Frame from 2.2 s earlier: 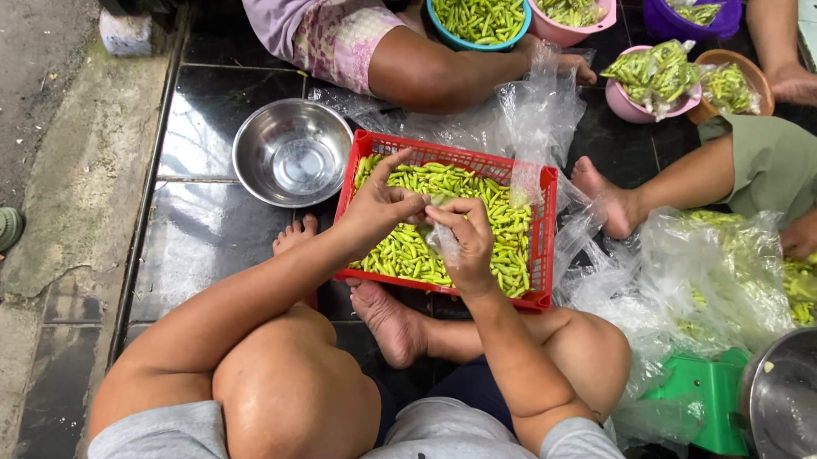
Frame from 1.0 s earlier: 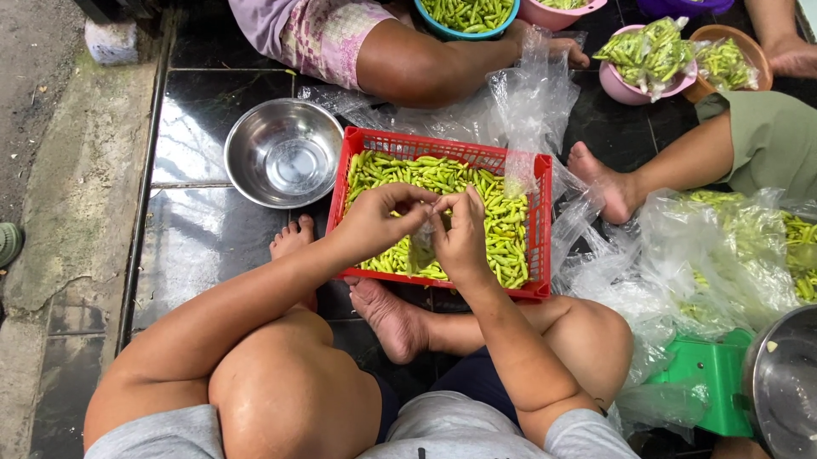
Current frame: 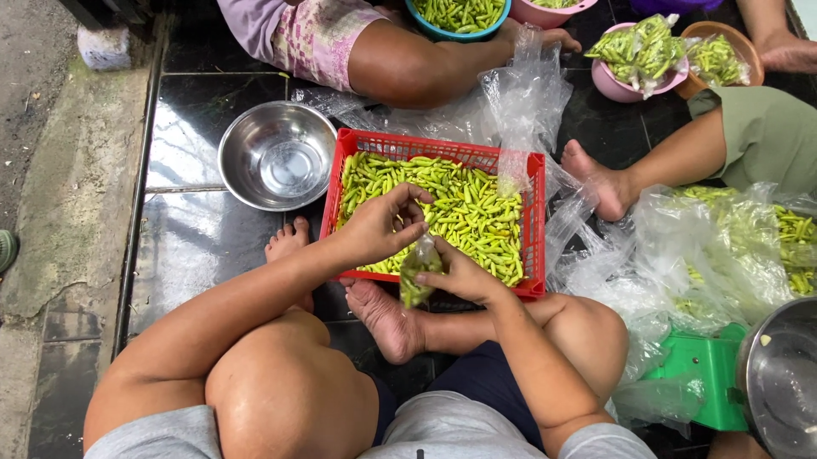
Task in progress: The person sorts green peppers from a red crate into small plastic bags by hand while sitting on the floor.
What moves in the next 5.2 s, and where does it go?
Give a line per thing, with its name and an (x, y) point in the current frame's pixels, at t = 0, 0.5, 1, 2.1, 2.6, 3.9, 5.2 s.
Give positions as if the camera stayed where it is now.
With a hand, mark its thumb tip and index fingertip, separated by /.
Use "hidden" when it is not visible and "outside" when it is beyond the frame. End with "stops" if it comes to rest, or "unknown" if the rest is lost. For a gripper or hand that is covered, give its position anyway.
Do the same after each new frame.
small filled bag of green peppers: (419, 270) (482, 234) (537, 96) hidden hidden hidden hidden
small clear plastic bag: (513, 168) (513, 168) hidden (503, 189) (465, 195) (431, 196) (427, 221)
left hand: (422, 226)/(429, 200) (408, 216)/(405, 174) (405, 213)/(404, 182) (431, 219)/(435, 198) (453, 267)/(454, 188) (430, 253)/(428, 236) (420, 254)/(428, 226)
right hand: (416, 279)/(418, 249) (491, 218)/(475, 229) (561, 70)/(532, 86) (510, 188)/(508, 183) (473, 186)/(472, 180) (435, 241)/(440, 231) (439, 238)/(449, 230)

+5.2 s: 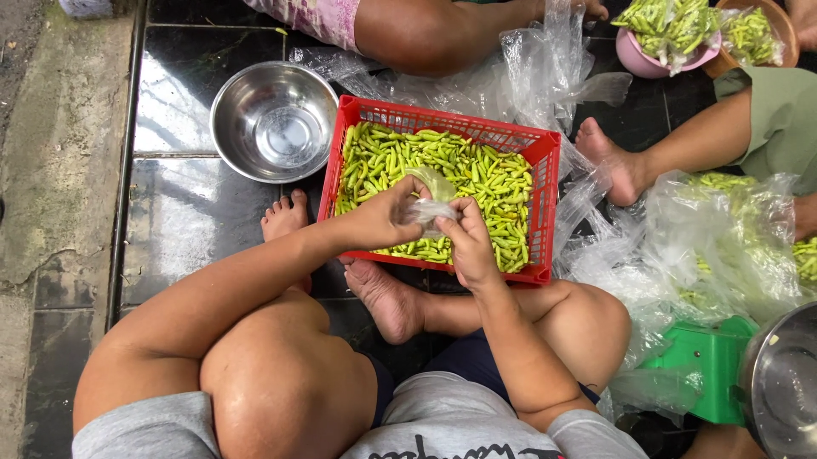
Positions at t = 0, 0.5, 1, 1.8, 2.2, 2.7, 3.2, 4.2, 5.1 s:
small clear plastic bag: (430, 200) (426, 209) (416, 226) (387, 194) (386, 196) (392, 195) (388, 195) (397, 202) (396, 196)
handful of green peppers: hidden hidden hidden hidden (420, 217) (424, 198) (394, 190) (405, 190) hidden
left hand: (420, 234)/(430, 204) (422, 215)/(417, 209) (425, 261)/(438, 186) (396, 218)/(392, 172) (393, 218)/(391, 174) (405, 216)/(401, 171) (404, 213)/(397, 162) (392, 185)/(404, 176) (391, 188)/(385, 182)
right hand: (440, 217)/(451, 209) (431, 226)/(448, 191) (428, 239)/(427, 212) (385, 234)/(399, 208) (423, 231)/(418, 211) (417, 208)/(398, 189) (396, 213)/(379, 178) (415, 182)/(417, 173) (419, 182)/(417, 176)

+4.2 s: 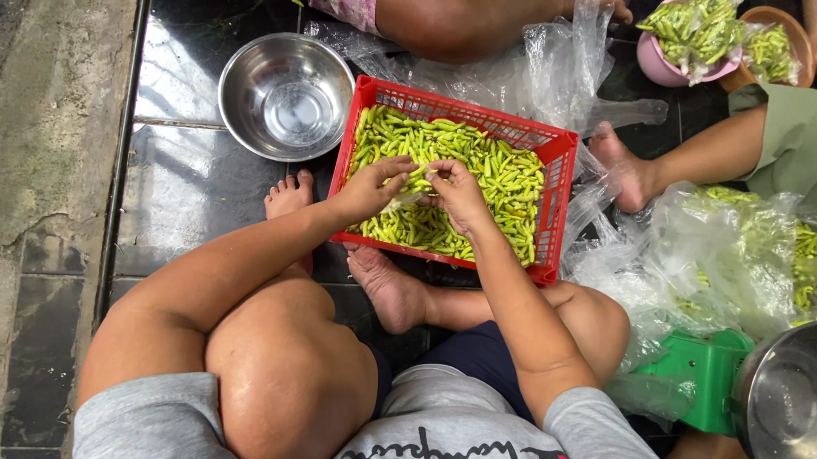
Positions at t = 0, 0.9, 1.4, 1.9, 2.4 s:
small clear plastic bag: (408, 193) (408, 186) (408, 185) (406, 182) (399, 179)
handful of green peppers: hidden hidden hidden (414, 221) (431, 197)
left hand: (406, 175)/(419, 166) (403, 177)/(397, 171) (403, 181)/(396, 168) (399, 172)/(390, 168) (391, 167)/(382, 167)
right hand: (428, 173)/(431, 164) (435, 174)/(433, 168) (394, 236)/(410, 204) (409, 233)/(414, 211) (431, 210)/(425, 187)

